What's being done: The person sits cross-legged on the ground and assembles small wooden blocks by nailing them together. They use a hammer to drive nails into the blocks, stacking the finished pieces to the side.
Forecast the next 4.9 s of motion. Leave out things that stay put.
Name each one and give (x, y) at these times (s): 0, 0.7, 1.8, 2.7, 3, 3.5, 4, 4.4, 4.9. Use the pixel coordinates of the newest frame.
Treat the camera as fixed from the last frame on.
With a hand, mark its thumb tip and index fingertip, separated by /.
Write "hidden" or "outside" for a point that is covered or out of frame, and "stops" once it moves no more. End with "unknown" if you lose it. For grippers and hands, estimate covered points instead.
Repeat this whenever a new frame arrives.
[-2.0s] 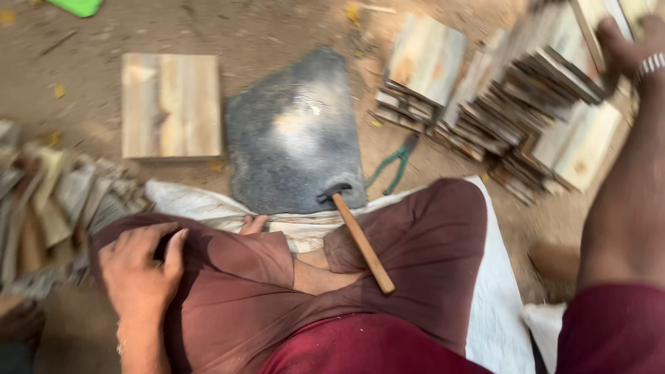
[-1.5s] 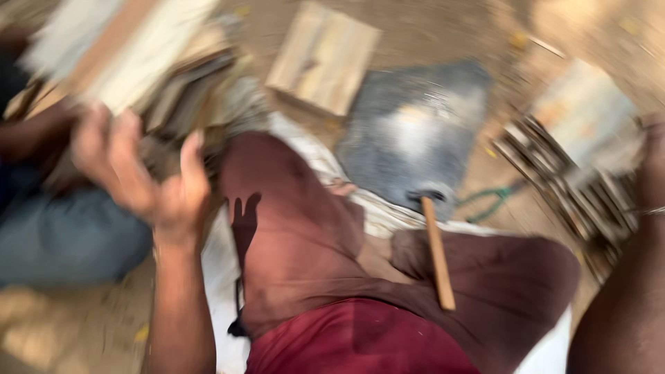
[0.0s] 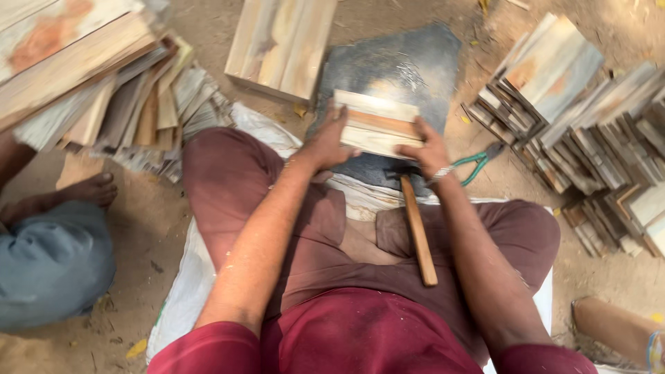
claw hammer with wooden handle: (415, 220) (415, 220) (415, 220) (430, 164) (421, 164) (424, 162) (403, 167) (404, 166) (398, 160)
left hand: (358, 155)/(344, 104) (348, 149)/(334, 111) (384, 80)/(386, 76) (374, 135)/(374, 137) (372, 135)/(373, 139) (373, 137)/(373, 140) (374, 138)/(372, 139) (371, 139)/(371, 137) (360, 143)/(367, 128)
right hand: (398, 149)/(416, 118) (403, 156)/(426, 130) (398, 210)/(418, 176) (422, 188)/(425, 176) (417, 188)/(420, 179) (417, 184)/(421, 178) (409, 185)/(420, 185) (407, 187)/(422, 187) (408, 182)/(419, 181)

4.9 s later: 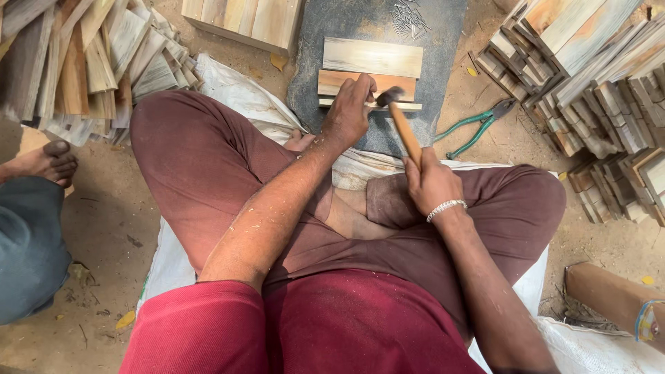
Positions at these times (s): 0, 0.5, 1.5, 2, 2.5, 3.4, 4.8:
claw hammer with wooden handle: (405, 132) (441, 107) (431, 134) (439, 99) (424, 109) (429, 88) (641, 207)
orange-brown wooden slat: (376, 84) (376, 84) (376, 84) (380, 93) (377, 103) (376, 97) (407, 96)
cream grained wooden slat: (374, 105) (375, 113) (380, 137) (380, 123) (377, 133) (380, 129) (411, 85)
left hand: (364, 110)/(372, 93) (361, 112)/(369, 98) (360, 120)/(372, 102) (359, 116)/(351, 89) (349, 115)/(338, 93) (362, 133)/(369, 115) (363, 94)/(376, 82)
right hand: (415, 159)/(427, 157) (428, 141)/(445, 148) (418, 153)/(433, 160) (415, 125)/(426, 121) (409, 135)/(427, 125) (462, 85)/(467, 85) (524, 182)/(510, 165)

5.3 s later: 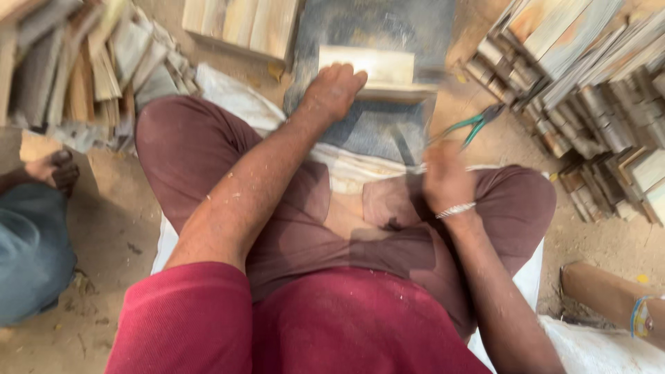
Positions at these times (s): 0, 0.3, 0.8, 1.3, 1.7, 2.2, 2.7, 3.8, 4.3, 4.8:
claw hammer with wooden handle: (441, 119) (464, 130) (472, 141) (479, 148) (456, 134) (421, 135) (419, 136) (413, 135) (415, 134) (423, 144)
orange-brown wooden slat: (387, 99) (388, 100) (392, 115) (387, 117) (384, 118) (382, 104) stops
cream grained wooden slat: (389, 90) (395, 84) (385, 95) (385, 108) (382, 141) (382, 112) (379, 110) (385, 113) (385, 112) hidden
left hand: (349, 87)/(363, 73) (369, 90)/(369, 80) (390, 103)/(380, 92) (339, 108)/(349, 103) (359, 141)/(365, 102) (356, 102)/(355, 100) (386, 32)/(392, 30) (377, 100)/(378, 100) stops
right hand: (439, 151)/(445, 146) (442, 162)/(443, 164) (444, 168)/(449, 168) (447, 172)/(461, 170) (437, 162)/(442, 168) (415, 165)/(433, 167) (416, 163)/(431, 167) (409, 167)/(427, 169) (410, 165)/(426, 168) (422, 171)/(439, 175)

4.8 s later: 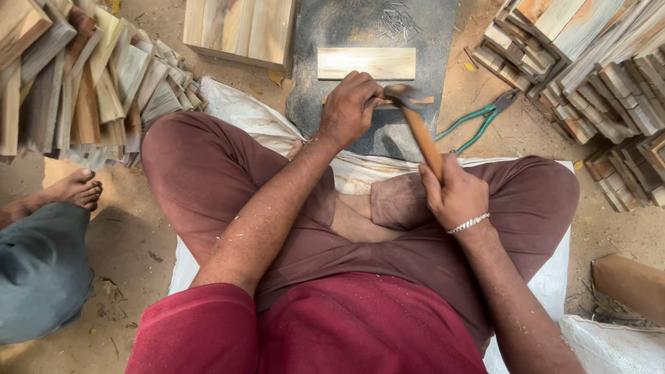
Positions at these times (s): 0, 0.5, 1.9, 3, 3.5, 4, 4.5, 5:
claw hammer with wooden handle: (424, 140) (439, 134) (394, 121) (414, 89) outside (428, 67) (480, 101) (565, 139)
wide pale wooden slat: (366, 62) (366, 62) (366, 62) (372, 83) (379, 86) (379, 86) (396, 94) (395, 118)
orange-brown wooden slat: (382, 102) (384, 103) (369, 111) (369, 112) (380, 114) (378, 121) (388, 119) (389, 131)
cream grained wooden slat: hidden hidden (373, 134) (367, 135) (379, 136) (378, 144) (382, 135) (387, 137)
left hand: (378, 100)/(377, 99) (379, 97)/(376, 97) (369, 133)/(363, 105) (343, 108)/(328, 82) (366, 153)/(368, 101) (361, 151)/(367, 104) (358, 109)/(343, 68) (346, 122)/(356, 118)
right hand: (424, 168)/(443, 171) (430, 162)/(446, 166) (401, 142)/(413, 126) (403, 120)/(420, 107) (478, 18)/(483, 18) (451, 76)/(456, 72) (447, 113)/(454, 109) (472, 158)/(479, 153)

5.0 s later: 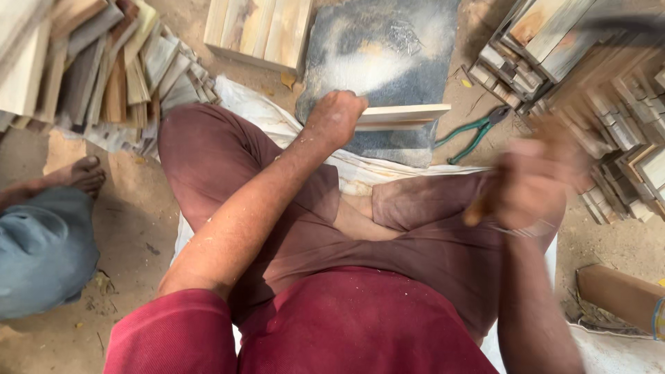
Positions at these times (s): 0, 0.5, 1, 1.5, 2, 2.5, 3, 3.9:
claw hammer with wooden handle: (556, 125) (495, 140) (454, 143) (596, 181) (534, 181) (507, 187) (446, 162) (419, 180)
wide pale wooden slat: (395, 112) (395, 116) (390, 108) (483, 113) (481, 113) outside outside outside
orange-brown wooden slat: (389, 124) (388, 124) (386, 119) (474, 124) (522, 65) (571, 6) (576, 10) (576, 10)
cream grained wooden slat: (387, 129) (385, 127) (383, 125) (467, 131) (524, 83) (581, 34) (597, 23) (597, 23)
left hand: (347, 116)/(357, 112) (345, 119)/(356, 113) (348, 113)/(358, 106) (466, 111)/(474, 102) (463, 112)/(470, 106) (511, 26)/(512, 31) (304, 52)/(300, 31) (17, 65)/outside
right hand: (468, 150)/(474, 146) (445, 172)/(459, 169) (439, 179)/(454, 176) (532, 203)/(532, 192) (503, 196)/(499, 201) (498, 196)/(487, 203) (440, 190)/(454, 156) outside

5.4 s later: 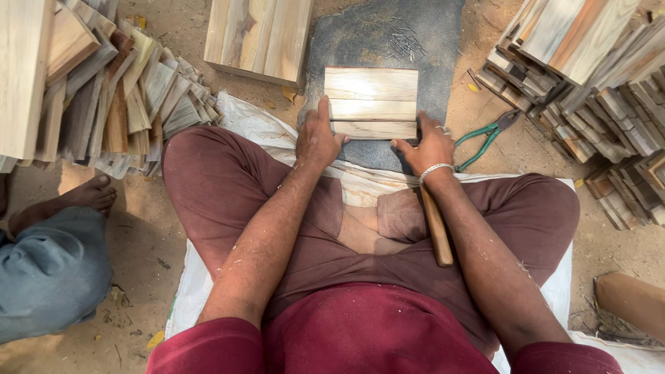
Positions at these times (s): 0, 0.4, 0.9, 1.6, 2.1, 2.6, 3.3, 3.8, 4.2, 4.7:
claw hammer with wooden handle: (431, 213) (431, 213) (431, 213) (453, 197) (446, 168) (432, 162) (410, 159) (408, 148) (417, 153) (409, 151)
left hand: (347, 138)/(323, 95) (336, 134)/(327, 118) (356, 128)/(335, 108) (377, 58)/(377, 46) (371, 125)/(371, 123) (368, 123)/(368, 127) (370, 127)/(370, 127) (367, 124)/(369, 123) (364, 126)/(365, 127) (362, 134)/(364, 124)
right hand: (394, 142)/(425, 109) (401, 139)/(421, 113) (404, 142)/(428, 112) (440, 198)/(442, 182) (434, 176)/(436, 169) (422, 172)/(423, 168) (405, 170)/(416, 171) (404, 166)/(420, 167) (403, 167)/(417, 167) (407, 168)/(423, 172)

